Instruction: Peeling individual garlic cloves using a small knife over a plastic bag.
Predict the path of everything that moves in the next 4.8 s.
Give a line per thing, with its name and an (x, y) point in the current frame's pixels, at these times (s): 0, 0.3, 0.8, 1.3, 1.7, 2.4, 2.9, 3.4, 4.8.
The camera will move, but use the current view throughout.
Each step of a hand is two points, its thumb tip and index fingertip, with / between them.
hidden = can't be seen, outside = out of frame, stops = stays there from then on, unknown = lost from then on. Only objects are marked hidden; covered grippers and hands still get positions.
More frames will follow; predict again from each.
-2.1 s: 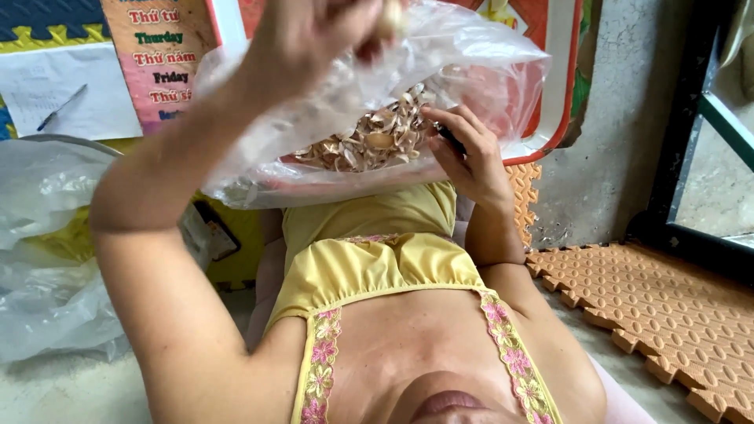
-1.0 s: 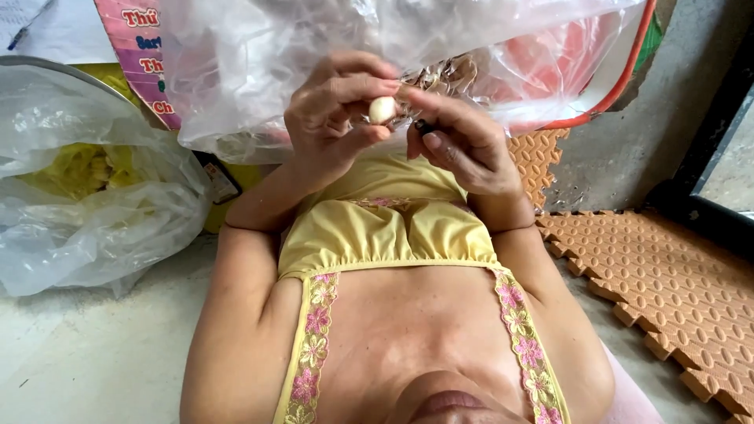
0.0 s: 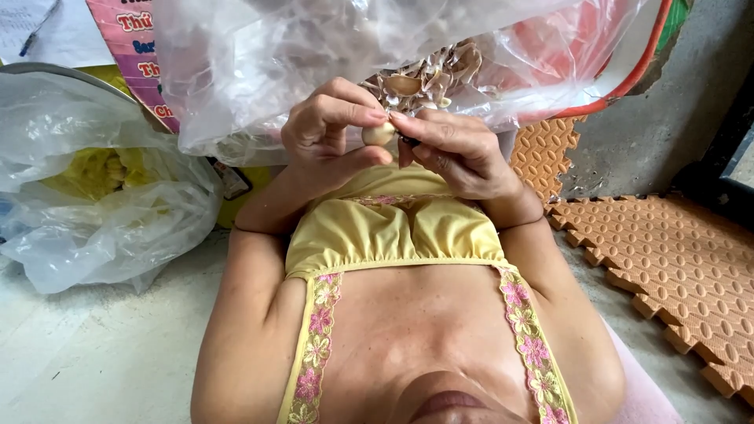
garlic clove: (378, 133) (383, 123) (388, 123) (389, 120) (393, 112) (379, 124) (361, 90) (393, 115) (377, 106)
small black-handled knife: (409, 140) (412, 134) (415, 133) (414, 130) (418, 127) (442, 92) (481, 56) (413, 131) (438, 145)
left hand: (386, 159)/(374, 122) (397, 140)/(381, 113) (403, 138)/(385, 122) (403, 133)/(389, 121) (400, 130)/(390, 105) (376, 137)/(391, 108) (365, 101)/(362, 74) (398, 135)/(385, 108) (367, 117)/(368, 89)
right hand: (414, 149)/(399, 115) (418, 142)/(397, 109) (421, 137)/(401, 106) (425, 135)/(404, 106) (431, 141)/(411, 112) (447, 107)/(428, 72) (475, 61)/(475, 31) (425, 136)/(407, 109) (451, 150)/(430, 131)

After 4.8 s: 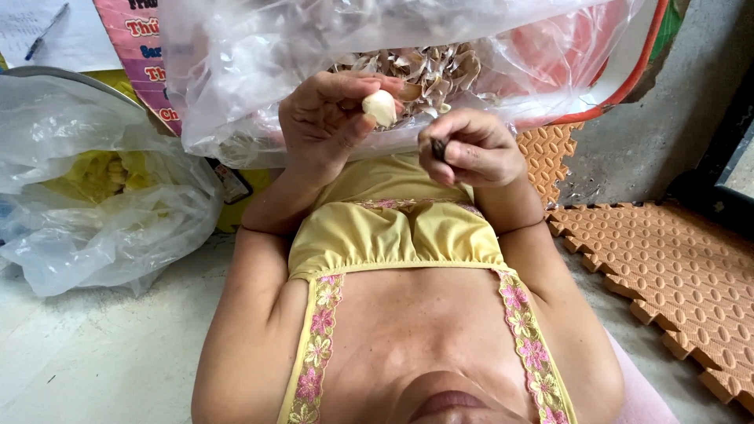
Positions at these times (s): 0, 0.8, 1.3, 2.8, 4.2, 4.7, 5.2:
garlic clove: (379, 108) (386, 108) (388, 112) (402, 125) stops
small black-handled knife: (438, 147) (415, 131) hidden (425, 141) (418, 140) (445, 140) (435, 128)
left hand: (369, 119)/(371, 92) (376, 122)/(377, 95) (382, 118)/(385, 96) (401, 146)/(391, 112) (400, 129)/(401, 109) (402, 130)/(408, 107) (402, 133)/(398, 96)
right hand: (450, 152)/(430, 134) (422, 142)/(410, 106) (440, 124)/(422, 101) (427, 153)/(419, 113) (432, 142)/(416, 121) (428, 136)/(411, 115) (448, 133)/(434, 104)

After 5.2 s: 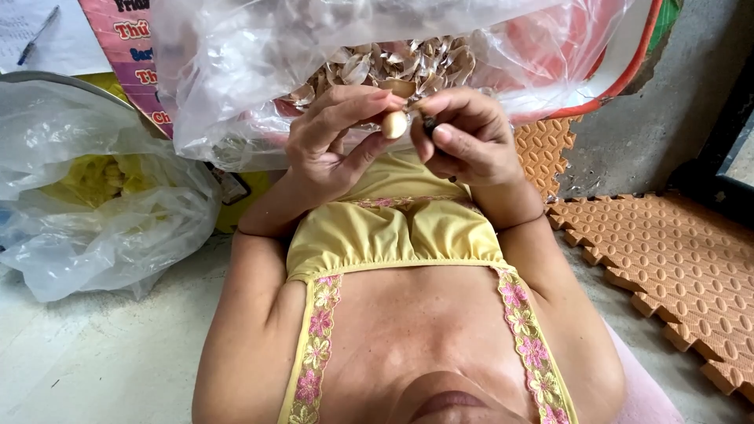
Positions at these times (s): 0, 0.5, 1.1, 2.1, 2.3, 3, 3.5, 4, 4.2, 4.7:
garlic clove: (395, 124) (389, 125) (391, 125) (395, 135) (395, 140) (392, 126) (391, 120) (387, 127) (385, 130) (373, 111)
small black-handled knife: (429, 126) (415, 143) hidden (419, 149) (415, 148) (418, 139) (416, 139) (414, 138) (423, 139) (445, 128)
left hand: (395, 132)/(389, 95) (394, 140)/(388, 115) (396, 136)/(390, 117) (398, 142)/(395, 127) (396, 142)/(395, 132) (398, 136)/(395, 117) (397, 131)/(392, 113) (399, 142)/(387, 119) (395, 144)/(386, 122) (362, 127)/(359, 97)
right hand: (442, 131)/(426, 101) (415, 150)/(405, 115) (418, 135)/(400, 114) (428, 155)/(408, 120) (424, 158)/(406, 125) (426, 146)/(405, 112) (416, 138)/(397, 113) (424, 140)/(404, 119) (434, 144)/(415, 119) (455, 139)/(441, 116)

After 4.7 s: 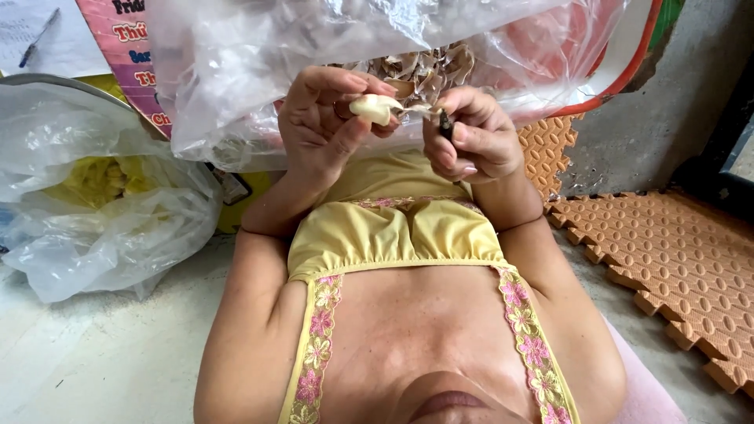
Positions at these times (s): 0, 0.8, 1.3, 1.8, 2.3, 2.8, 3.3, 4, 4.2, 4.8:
garlic clove: (372, 108) (387, 111) (389, 113) (390, 118) (387, 110) (394, 119) (391, 114) (392, 122) (392, 124) (395, 129)
small black-handled knife: (445, 125) (418, 135) (416, 131) (442, 118) (435, 119) (422, 132) (418, 137) (413, 137) stops
left hand: (361, 124)/(359, 95) (380, 121)/(374, 95) (379, 120)/(385, 87) (391, 137)/(389, 100) (385, 123)/(385, 92) (390, 137)/(389, 100) (391, 130)/(388, 98) (393, 138)/(379, 113) (395, 141)/(380, 118) (401, 146)/(386, 121)
right hand: (456, 137)/(441, 113) (423, 146)/(410, 105) (417, 141)/(405, 115) (448, 125)/(438, 99) (436, 127)/(421, 87) (427, 140)/(409, 107) (428, 145)/(409, 105) (416, 146)/(411, 115) (417, 147)/(412, 117) (416, 145)/(409, 111)

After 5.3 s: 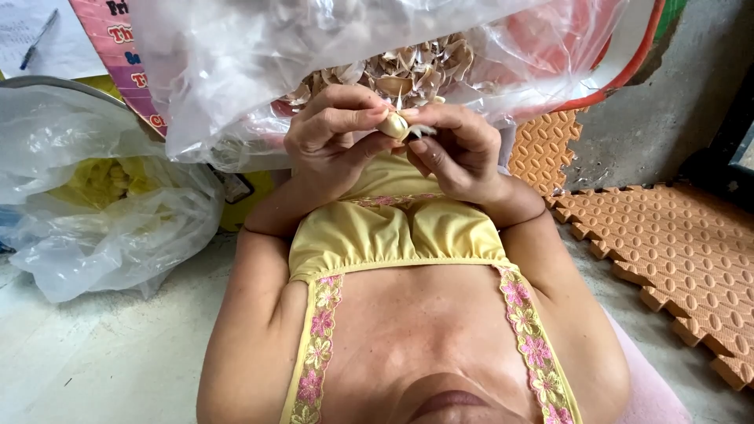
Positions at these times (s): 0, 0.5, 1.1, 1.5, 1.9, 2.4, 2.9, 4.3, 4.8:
garlic clove: (394, 126) (395, 107) (389, 120) (377, 129) (383, 129) (388, 137) (385, 129) (396, 133) (394, 127)
small black-handled knife: (412, 137) (421, 121) (434, 116) (435, 102) (420, 144) (422, 147) (413, 148) (426, 139) (418, 144)
left hand: (401, 141)/(387, 117) (395, 122)/(387, 90) (389, 137)/(383, 103) (385, 152)/(367, 114) (393, 153)/(369, 117) (397, 157)/(371, 126) (394, 152)/(371, 116) (396, 149)/(397, 107) (386, 133)/(398, 104)
right hand: (418, 139)/(408, 110) (425, 132)/(420, 108) (448, 128)/(432, 109) (441, 112)/(426, 75) (422, 157)/(412, 106) (417, 150)/(404, 127) (415, 161)/(405, 119) (431, 145)/(419, 106) (426, 153)/(419, 118)

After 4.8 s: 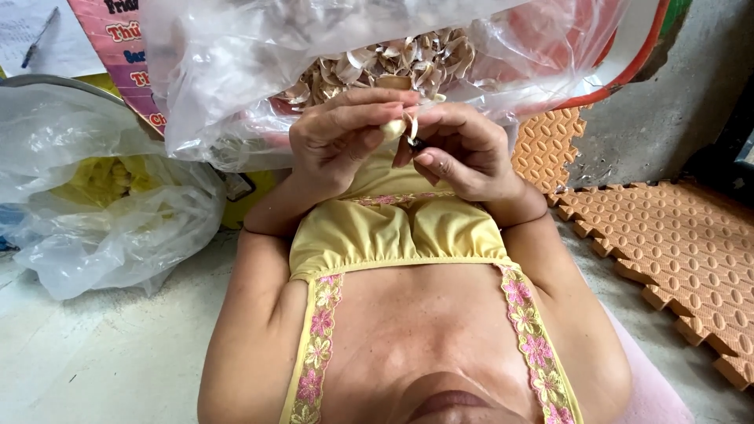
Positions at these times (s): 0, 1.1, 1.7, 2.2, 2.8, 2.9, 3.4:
garlic clove: (392, 128) (385, 115) (395, 126) (403, 134) (390, 137) (390, 133) (396, 134)
small black-handled knife: (417, 145) (429, 132) (422, 139) (425, 143) (435, 111) (437, 107) (427, 147)
left hand: (384, 134)/(396, 104) (381, 130)/(371, 109) (390, 142)/(391, 131) (391, 147)/(397, 143) (390, 155)/(382, 143) (386, 150)/(374, 140) (398, 152)/(374, 139)
right hand: (425, 154)/(418, 118) (434, 143)/(422, 88) (428, 148)/(412, 111) (428, 146)/(419, 120) (438, 117)/(426, 83) (436, 115)/(432, 69) (430, 153)/(421, 111)

